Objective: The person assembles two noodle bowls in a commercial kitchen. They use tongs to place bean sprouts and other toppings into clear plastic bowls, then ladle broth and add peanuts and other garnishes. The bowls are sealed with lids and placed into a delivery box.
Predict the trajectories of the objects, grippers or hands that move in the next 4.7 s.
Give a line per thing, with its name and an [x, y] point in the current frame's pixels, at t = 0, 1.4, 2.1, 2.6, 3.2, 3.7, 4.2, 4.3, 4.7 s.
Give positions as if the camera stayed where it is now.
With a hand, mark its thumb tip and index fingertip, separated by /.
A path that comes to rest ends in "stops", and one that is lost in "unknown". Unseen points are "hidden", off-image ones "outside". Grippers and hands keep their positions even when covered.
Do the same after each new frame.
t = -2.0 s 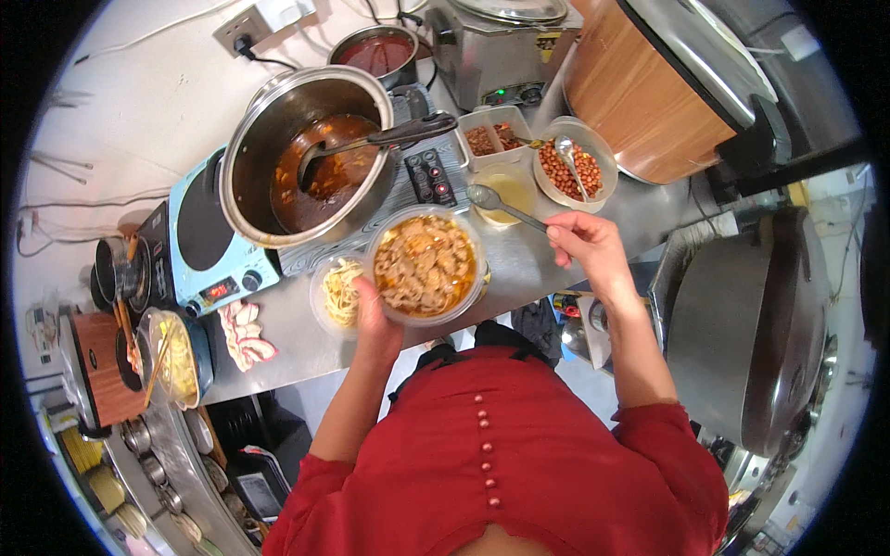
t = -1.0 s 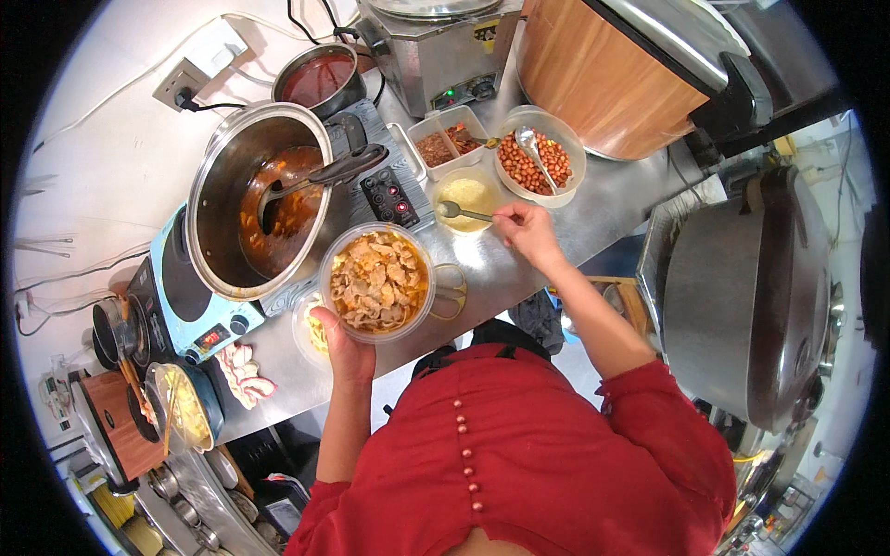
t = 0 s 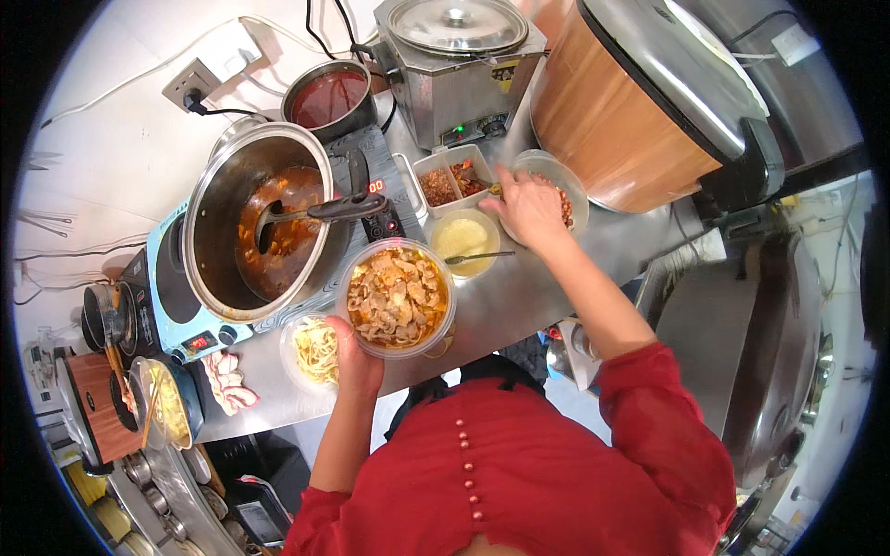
clear plastic bowl of noodles and meat: [396, 297] [426, 254] [387, 292] [400, 278] [418, 260] [402, 300] [371, 341] [369, 341] [393, 320]
metal spoon with gold-tipped handle: [481, 183] [472, 211] [458, 183] stops
round steel lid: [458, 25] [458, 25] [458, 25] [458, 25] [458, 25] [458, 25] [456, 22] [464, 17] [606, 283]
left hand: [326, 312]/[364, 286] [355, 270]/[389, 246] [319, 316]/[351, 288] unknown
right hand: [498, 204]/[504, 183] [516, 215]/[500, 201] [475, 192]/[457, 177] [489, 174]/[479, 172] [511, 216]/[489, 204] [476, 91]/[474, 71] [448, 16]/[470, 9] [458, 8]/[484, 7] [609, 284]/[612, 267]

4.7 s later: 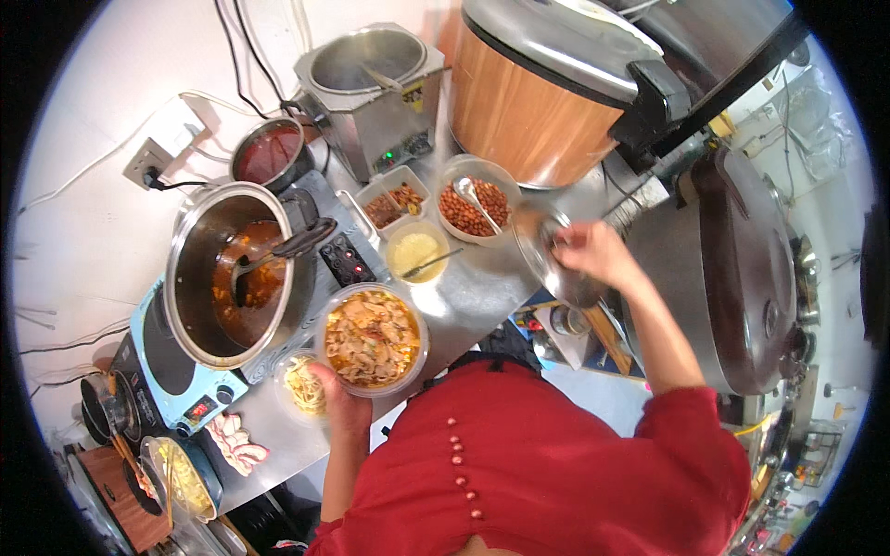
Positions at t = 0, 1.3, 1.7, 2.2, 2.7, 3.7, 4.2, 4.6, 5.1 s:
clear plastic bowl of noodles and meat: [371, 339] [262, 213] [255, 162] [274, 145] [269, 149] [140, 356] [223, 483] [277, 436] [266, 428]
round steel lid: [556, 253] [551, 231] stops
long steel ladle: [381, 78] [388, 39] [386, 32] [317, 19] [293, 46] [384, 79] [364, 84] stops
left hand: [305, 363]/[341, 329] [175, 272]/[228, 219] [184, 205]/[235, 166] [206, 173]/[251, 152] [206, 175]/[249, 154] [115, 412]/[134, 354] [227, 518]/[226, 485] [274, 467]/[279, 448] [267, 480]/[268, 469]
right hand: [556, 251]/[556, 237] [394, 35]/[394, 35] outside/[410, 4] outside outside [422, 70]/[401, 53] [446, 122]/[453, 117] [405, 204]/[407, 198] [435, 144]/[453, 134]

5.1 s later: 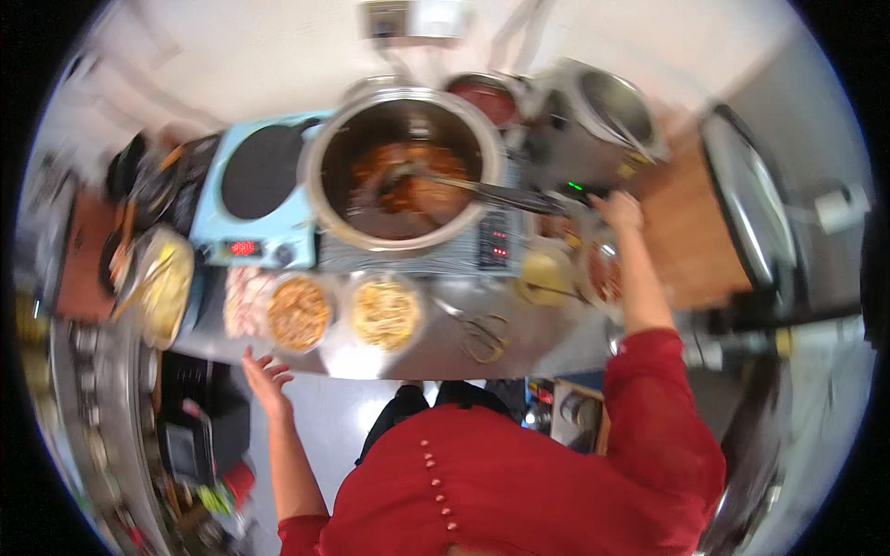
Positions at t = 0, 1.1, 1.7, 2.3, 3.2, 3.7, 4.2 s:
clear plastic lid: hidden hidden hidden hidden [129, 513] [219, 502] [344, 372]
right hand: [599, 203]/[614, 205] [275, 197]/[274, 175] [92, 489]/[88, 489] unknown

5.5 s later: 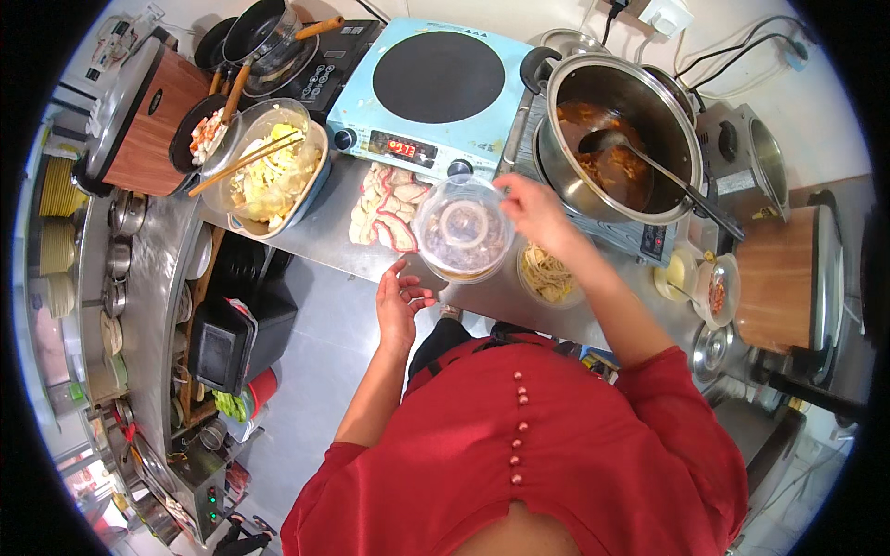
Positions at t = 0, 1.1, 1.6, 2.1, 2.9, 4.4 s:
clear plastic bowl of noodles and meat: [462, 243] [462, 243] [462, 243] [462, 243] [421, 218] [409, 218]
clear plastic bowl of noodles: [549, 272] [549, 272] [549, 272] [549, 272] [549, 272] [532, 260]
clear plastic lid: [463, 225] [436, 229] [434, 226] [435, 225] [419, 213] [409, 214]
left hand: [388, 271]/[404, 262] [398, 243]/[386, 214] [448, 246]/[417, 211] [388, 219]/[379, 192] [379, 221]/[372, 199] [475, 261]/[481, 251]
right hand: [503, 204]/[500, 187] [475, 225]/[474, 201] [446, 216]/[429, 182] [470, 210]/[471, 184] [460, 225]/[470, 208] [703, 199]/[688, 185]

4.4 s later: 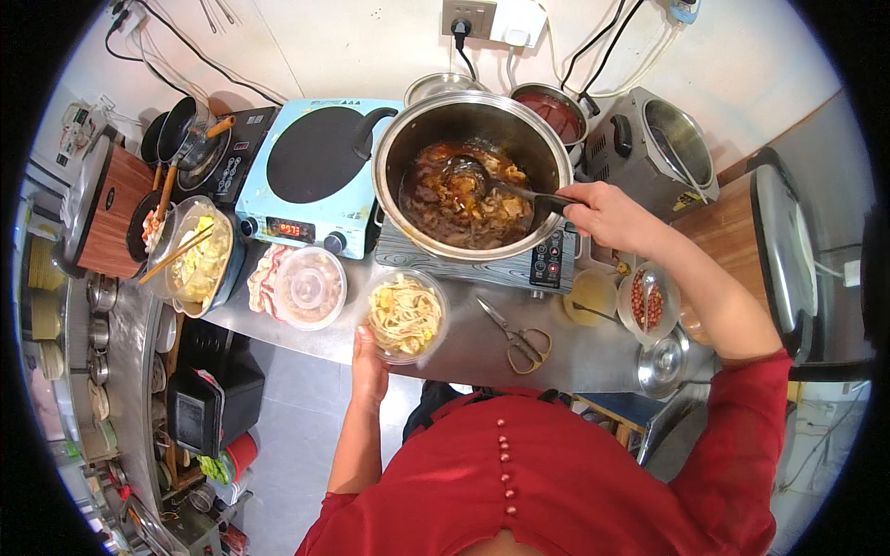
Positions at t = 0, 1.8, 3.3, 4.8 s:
clear plastic bowl of noodles: [405, 314] [335, 284] [358, 270] [338, 274]
black-handled ladle: [515, 190] [426, 232] [523, 202] [504, 212]
left hand: [360, 322]/[375, 311] [299, 305]/[322, 273] [311, 298]/[340, 262] [287, 309]/[316, 277]
right hand: [571, 212]/[560, 201] [544, 332]/[502, 278] [606, 227]/[577, 219] [571, 236]/[557, 222]

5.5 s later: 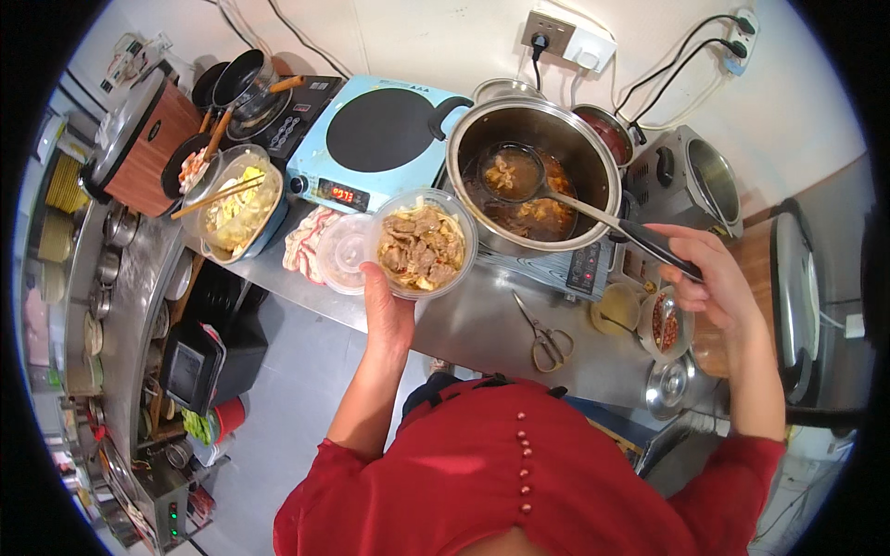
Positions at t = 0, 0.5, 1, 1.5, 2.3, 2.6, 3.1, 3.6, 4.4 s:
black-handled ladle: [578, 206] [504, 255] [501, 232] [543, 195] [559, 210] [571, 204] [576, 211] [576, 207] [506, 252]
left hand: [361, 264]/[392, 234] [359, 261]/[390, 234] [348, 270]/[381, 237] [344, 268]/[380, 237] [344, 270]/[374, 243] [354, 269]/[389, 240] unknown
right hand: [673, 243]/[645, 231] [618, 298]/[588, 270] [609, 305]/[589, 246] [624, 286]/[611, 237] [617, 230]/[600, 225] [621, 236]/[608, 223] [633, 234]/[616, 227] [674, 245]/[645, 231] [602, 328]/[584, 273]

